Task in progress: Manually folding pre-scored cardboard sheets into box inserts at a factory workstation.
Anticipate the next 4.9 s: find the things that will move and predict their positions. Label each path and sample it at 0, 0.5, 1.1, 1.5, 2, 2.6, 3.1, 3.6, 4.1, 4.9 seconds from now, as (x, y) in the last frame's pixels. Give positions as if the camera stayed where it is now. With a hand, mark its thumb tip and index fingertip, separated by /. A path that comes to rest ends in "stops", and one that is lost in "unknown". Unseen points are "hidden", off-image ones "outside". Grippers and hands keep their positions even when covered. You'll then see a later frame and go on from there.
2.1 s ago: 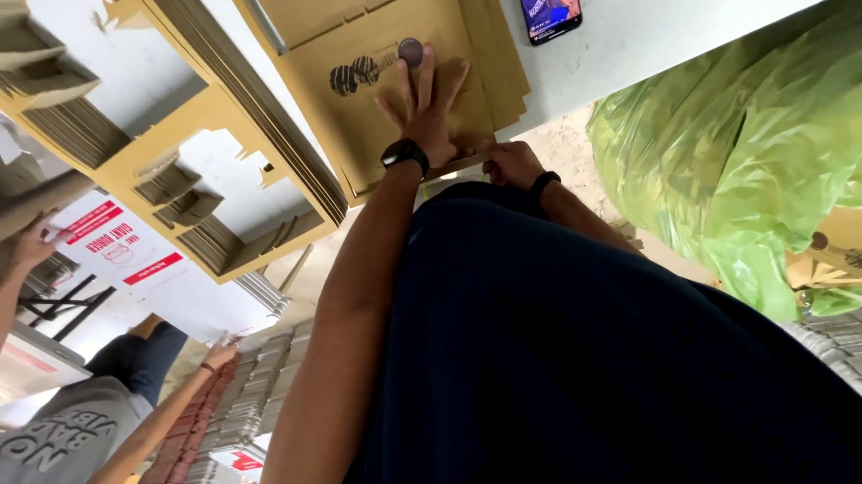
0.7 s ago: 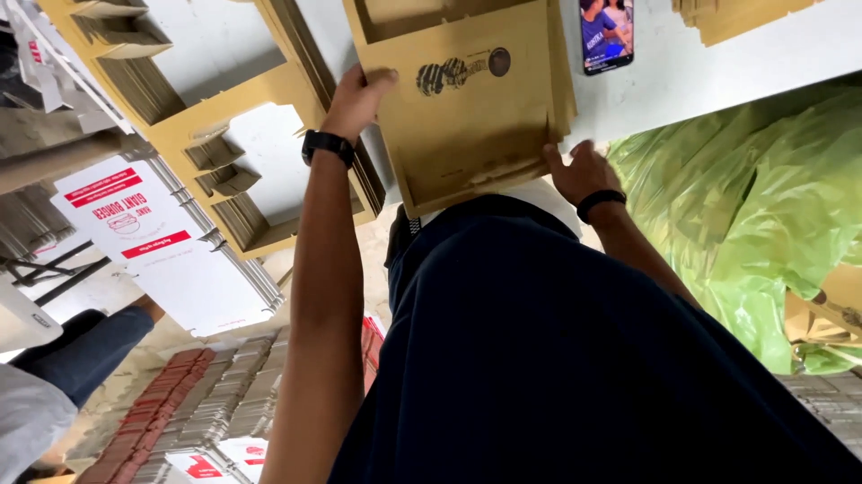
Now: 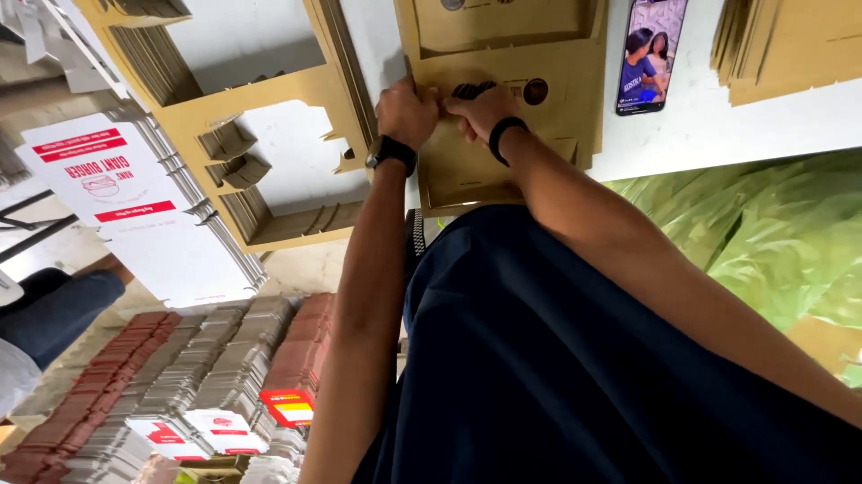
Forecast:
left hand: (430, 91)/(423, 94) (423, 115)/(415, 102) (427, 126)/(412, 115) (437, 138)/(423, 121) (431, 150)/(415, 138) (440, 136)/(443, 148) (454, 148)/(443, 155) (434, 125)/(417, 130) (442, 127)/(435, 122) (461, 102)/(454, 66)
right hand: (440, 103)/(463, 132) (446, 99)/(462, 131) (432, 122)/(457, 152) (440, 135)/(457, 153) (450, 160)/(466, 167) (445, 133)/(456, 157) (445, 127)/(454, 141) (449, 173)/(474, 182) (470, 151)/(481, 170) (473, 137)/(474, 145)

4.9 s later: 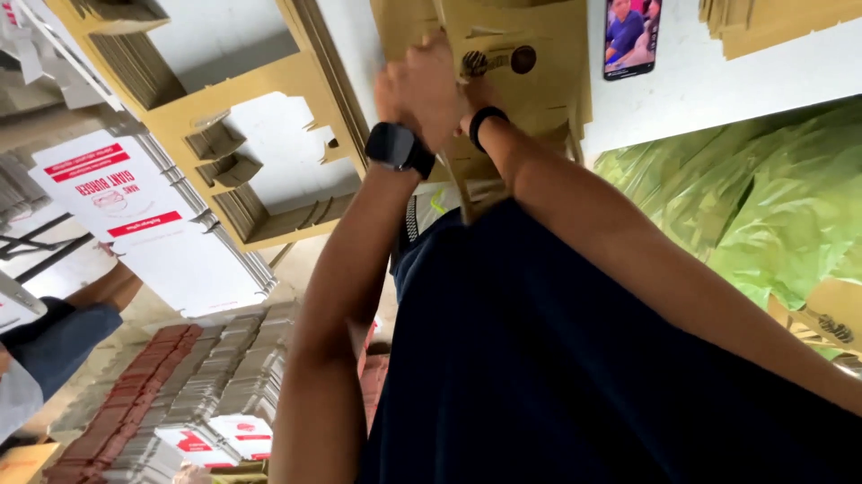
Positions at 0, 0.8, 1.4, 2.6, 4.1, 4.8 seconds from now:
left hand: (437, 77)/(427, 41) (394, 95)/(391, 88) (483, 72)/(435, 26) (541, 45)/(451, 2) (541, 85)/(468, 14) (545, 82)/(470, 11)
right hand: (457, 115)/(458, 123) (549, 68)/(571, 37) (569, 35)/(576, 43) (535, 22)/(562, 35) (552, 101)/(564, 94) (538, 94)/(579, 112)

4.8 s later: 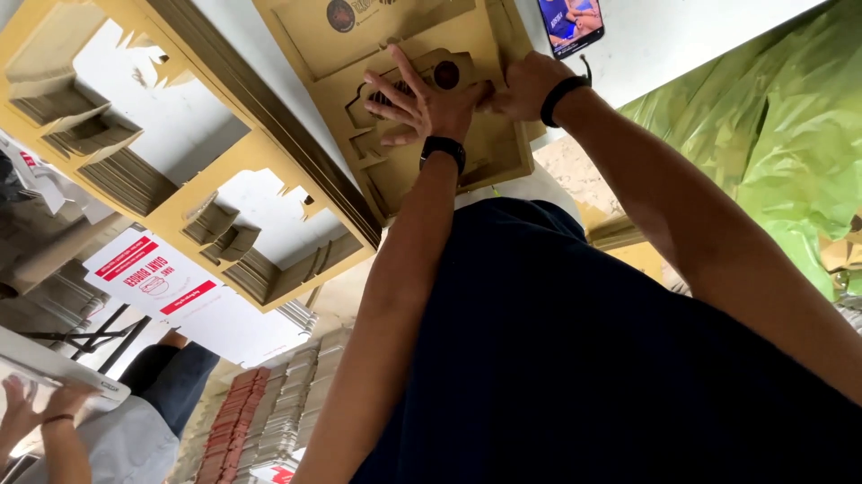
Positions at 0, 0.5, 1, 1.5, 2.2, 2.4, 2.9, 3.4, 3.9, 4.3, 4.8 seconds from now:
left hand: (486, 89)/(389, 48) (485, 93)/(389, 48) (482, 92)/(385, 46) (479, 96)/(383, 45) (482, 94)/(382, 43) (484, 89)/(380, 46) (487, 90)/(387, 43) (504, 134)/(436, 57) (490, 133)/(435, 57) (493, 124)/(426, 57) (484, 85)/(391, 62)
right hand: (481, 105)/(529, 109) (485, 103)/(528, 111) (482, 104)/(517, 116) (485, 107)/(526, 117) (483, 110)/(526, 121) (483, 110)/(515, 120) (488, 100)/(523, 121) (494, 96)/(516, 123) (484, 105)/(508, 122) (487, 102)/(505, 128) (488, 100)/(490, 113)

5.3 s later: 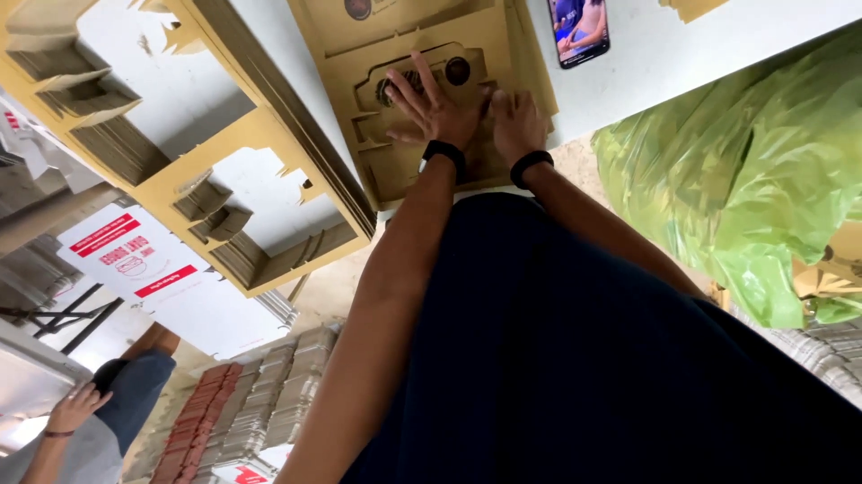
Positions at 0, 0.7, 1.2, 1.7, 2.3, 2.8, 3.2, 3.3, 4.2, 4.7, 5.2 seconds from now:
brown die-cut cardboard frame: (418, 38) (418, 42) (414, 44) (422, 43) (417, 33) (405, 26) (395, 27) (402, 26) (424, 29) (445, 70) (222, 338)
left hand: (492, 90)/(415, 54) (486, 85)/(412, 55) (476, 72)/(403, 60) (476, 72)/(403, 58) (474, 68)/(401, 55) (469, 74)/(401, 57) (404, 82)/(392, 57) (375, 73)/(330, 24) (365, 83)/(329, 35) (332, 172)/(299, 73) (187, 382)/(119, 378)
right hand: (503, 91)/(507, 112) (512, 73)/(526, 98) (494, 63)/(507, 71) (504, 47)/(513, 73) (501, 38)/(511, 57) (492, 9)/(501, 40) (478, 10)/(488, 43) (469, 19)/(483, 51) (538, 10)/(543, 39) outside/(604, 3) unknown

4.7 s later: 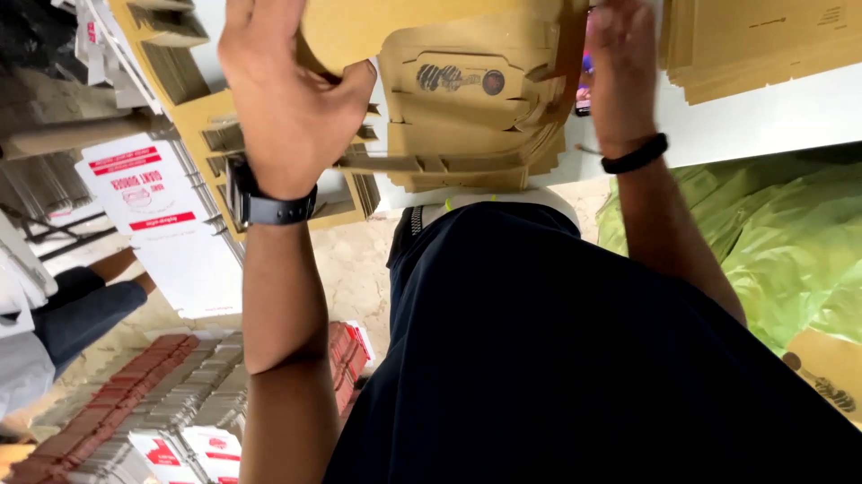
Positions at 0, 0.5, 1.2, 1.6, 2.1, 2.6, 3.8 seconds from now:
brown die-cut cardboard frame: (451, 20) (224, 144) (87, 149) (107, 134) (207, 108) (246, 100) (232, 96)
left hand: (340, 69)/outside (160, 204)/(110, 158) (35, 197)/outside (57, 178)/outside (175, 137)/(134, 102) (206, 133)/(190, 97) (398, 170)/(374, 130)

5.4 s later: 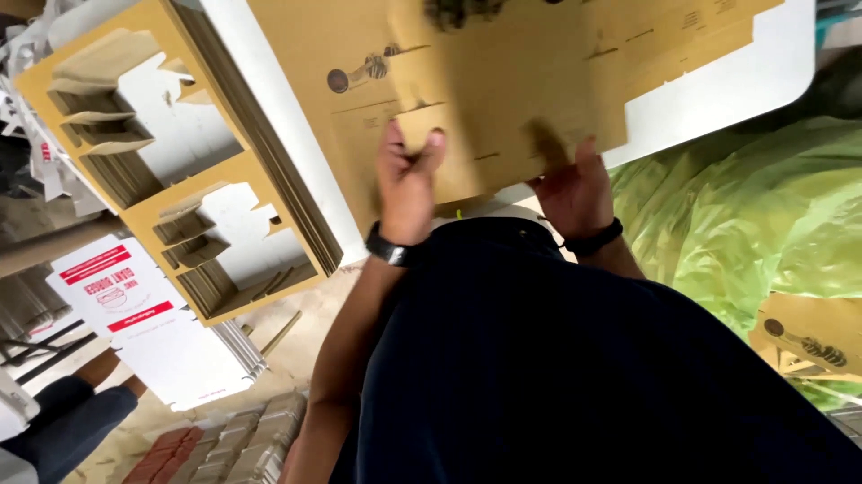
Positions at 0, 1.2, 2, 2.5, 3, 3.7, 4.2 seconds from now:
bunch of printed brown box blanks: (512, 81) (663, 14) (661, 29) (644, 48) stops
left hand: (439, 128)/(426, 114) (340, 198)/(334, 196) (355, 181)/(330, 159) (386, 219)/(345, 209) (385, 220)/(348, 207) (382, 219)/(350, 209) (374, 217)/(358, 211)
right hand: (596, 139)/(570, 116) (740, 24)/(736, 27) (709, 15)/(712, 20) (604, 120)/(597, 119) (523, 130)/(539, 116) stops

